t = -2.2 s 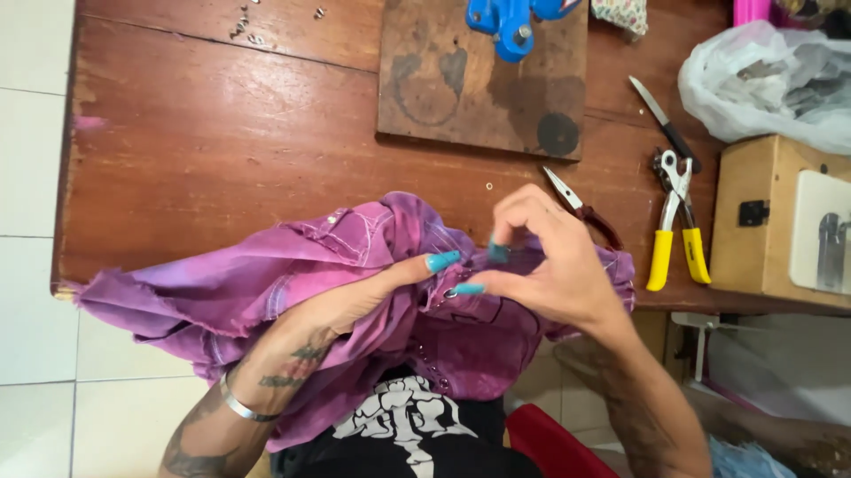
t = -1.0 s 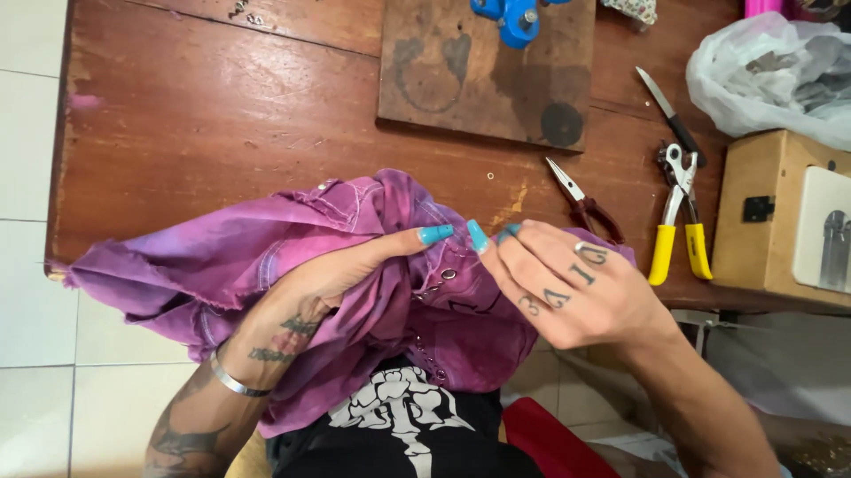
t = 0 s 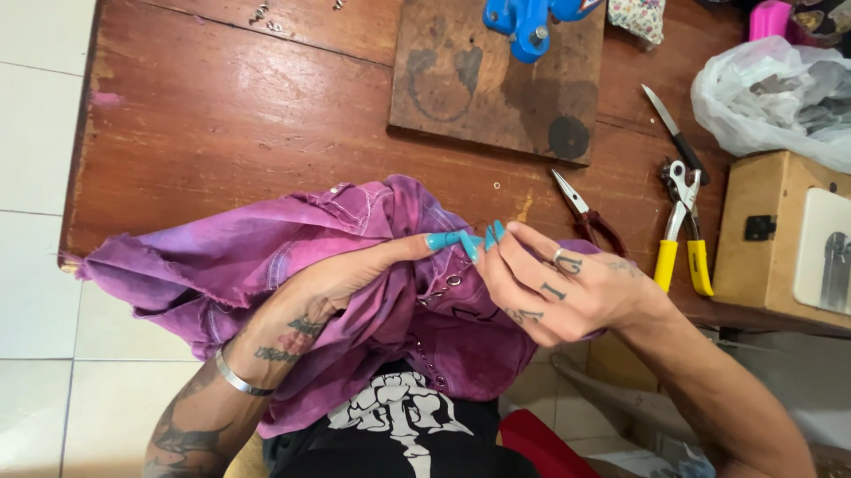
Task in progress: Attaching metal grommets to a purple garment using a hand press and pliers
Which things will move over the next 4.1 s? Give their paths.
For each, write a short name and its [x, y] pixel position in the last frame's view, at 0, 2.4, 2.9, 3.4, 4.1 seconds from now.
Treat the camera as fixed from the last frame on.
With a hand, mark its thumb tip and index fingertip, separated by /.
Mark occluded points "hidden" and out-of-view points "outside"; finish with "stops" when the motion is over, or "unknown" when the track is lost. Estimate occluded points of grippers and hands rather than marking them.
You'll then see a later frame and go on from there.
purple tie-dye garment: [379, 285] [394, 274] [384, 267] [368, 271] [377, 264]
sewing needle: hidden hidden [583, 139] [452, 248] [455, 255]
left hand: [444, 240]/[477, 234] [448, 276]/[466, 261] [432, 260]/[452, 259] [417, 254]/[457, 262] [430, 267]/[456, 265]
right hand: [504, 290]/[485, 254] [600, 232]/[577, 249] [654, 105]/[659, 120] [471, 254]/[464, 232] [485, 258]/[464, 236]

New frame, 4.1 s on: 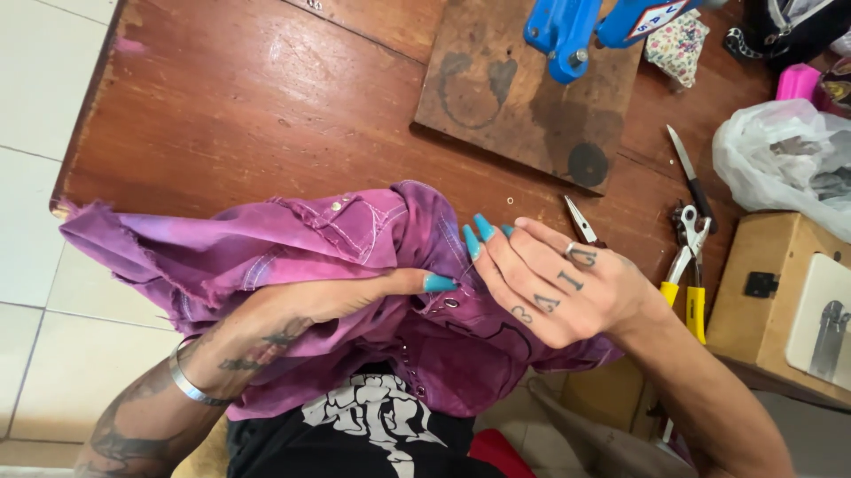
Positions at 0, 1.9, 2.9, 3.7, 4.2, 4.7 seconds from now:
purple tie-dye garment: [379, 266] [384, 264] [382, 264] [387, 263] [388, 260] [397, 280]
left hand: [434, 277]/[458, 279] [443, 274]/[469, 281] [443, 278]/[478, 278] [442, 267]/[480, 275] [447, 274]/[479, 277] [414, 258]/[478, 273]
right hand: [498, 279]/[478, 253] [617, 426]/[579, 423] [502, 264]/[494, 249] [492, 261]/[475, 258] [479, 326]/[490, 312] [563, 316]/[557, 308]

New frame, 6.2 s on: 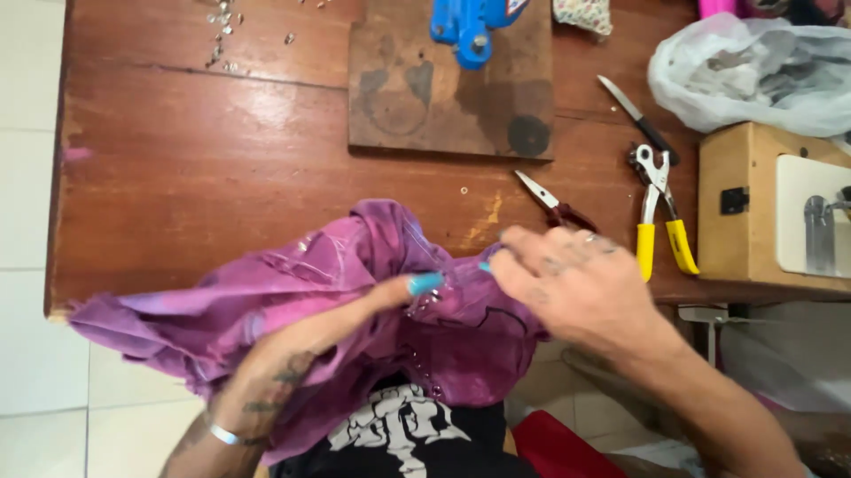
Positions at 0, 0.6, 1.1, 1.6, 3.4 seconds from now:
purple tie-dye garment: [366, 292] [398, 318] [374, 306] [384, 325] [372, 312]
red-handled needle-nose pliers: [555, 206] [555, 206] [555, 206] [555, 206] [605, 154]
yellow-handled hole punch pliers: [658, 204] [658, 204] [658, 204] [658, 204] [682, 185]
left hand: [413, 263]/[440, 256] [368, 247]/[436, 252] [348, 265]/[403, 252] [355, 326]/[378, 326] [326, 293]/[374, 272]
right hand: [521, 258]/[508, 259] [468, 372]/[500, 374] [656, 20]/outside outside [626, 179]/[629, 147]

